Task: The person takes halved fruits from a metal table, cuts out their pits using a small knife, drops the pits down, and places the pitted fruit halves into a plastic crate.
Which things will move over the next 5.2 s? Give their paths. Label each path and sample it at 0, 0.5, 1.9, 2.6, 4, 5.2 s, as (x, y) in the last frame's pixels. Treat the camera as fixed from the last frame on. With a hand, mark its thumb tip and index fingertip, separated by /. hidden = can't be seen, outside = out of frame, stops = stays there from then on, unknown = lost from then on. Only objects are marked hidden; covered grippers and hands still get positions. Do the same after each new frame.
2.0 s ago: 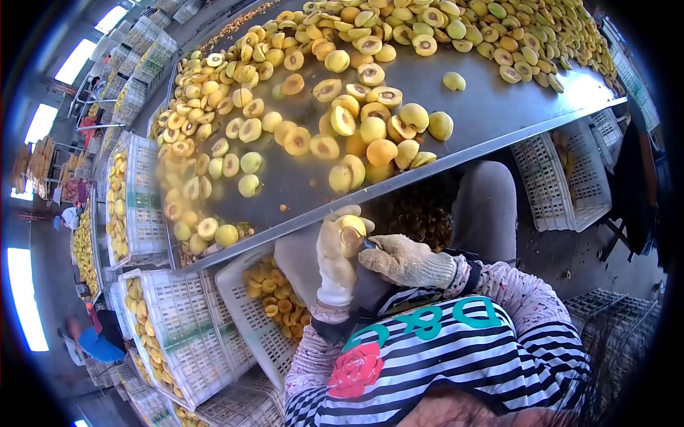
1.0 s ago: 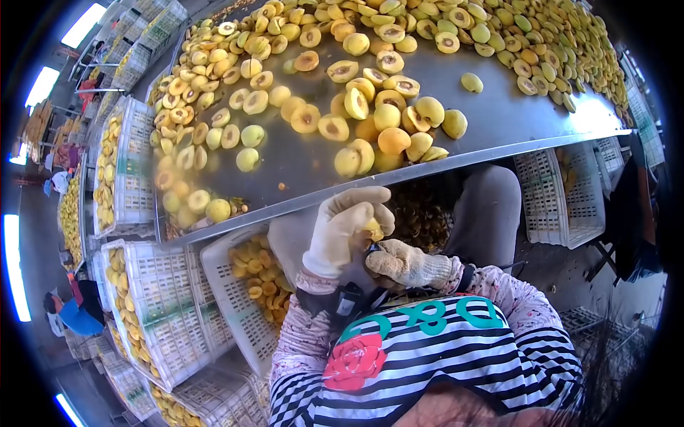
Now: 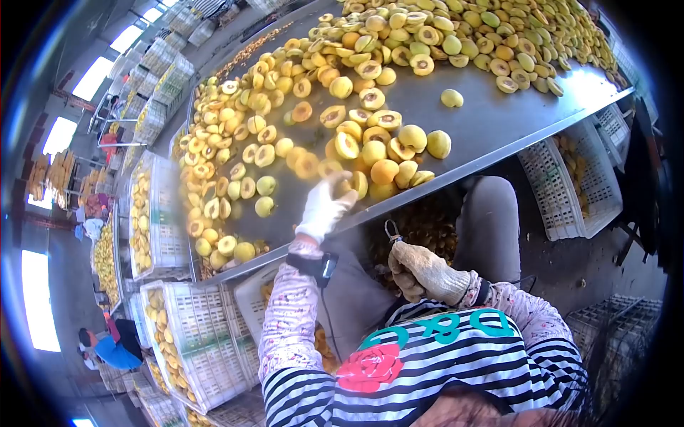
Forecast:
small pitting knife: (393, 233) (368, 260) (369, 264) (347, 268) (360, 262) (379, 228)
yellow peach half: (344, 189) (354, 246) (348, 250) (337, 251) hidden hidden
greenish peach half: (265, 206) (265, 206) (265, 206) (265, 206) (345, 245) hidden
left hand: (353, 193)/(347, 177) (338, 237)/(358, 228) (329, 234)/(344, 225) (321, 234)/(333, 223) (335, 242)/(344, 231) (320, 210)/(323, 200)
right hand: (394, 247)/(400, 271) (359, 272)/(366, 277) (358, 277)/(361, 281) (359, 261)/(372, 292) (350, 274)/(357, 278) (379, 240)/(383, 260)

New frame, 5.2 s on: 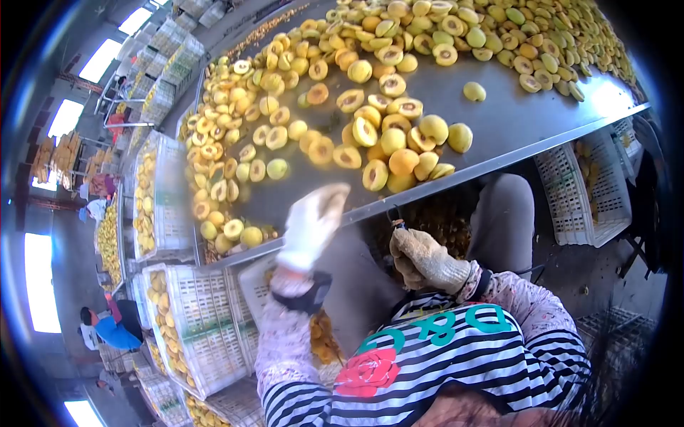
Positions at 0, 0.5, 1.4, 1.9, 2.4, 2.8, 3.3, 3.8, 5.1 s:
small pitting knife: (398, 221) (403, 230) (366, 259) (382, 259) (401, 222) (400, 226) (377, 250) (369, 254) (399, 279)
yellow peach half: (375, 175) (374, 204) (359, 241) (358, 241) hidden hidden hidden hidden hidden
yellow peach half: (346, 157) (346, 157) (346, 157) (346, 157) (346, 157) (361, 199) (366, 233) (351, 237) (390, 243)
left hand: (336, 199)/(339, 189) (380, 200)/(377, 186) (335, 231)/(355, 226) (334, 214)/(356, 217) (325, 162)/(325, 149) (372, 200)/(370, 184) (343, 216)/(363, 216) (329, 225)/(348, 223) (389, 211)/(404, 233)
right hand: (397, 234)/(399, 255) (403, 245)/(409, 263) (360, 267)/(374, 287) (397, 251)/(413, 283) (407, 228)/(408, 264) (401, 244)/(410, 266) (363, 264)/(368, 255) (353, 265)/(361, 263) (398, 290)/(423, 304)

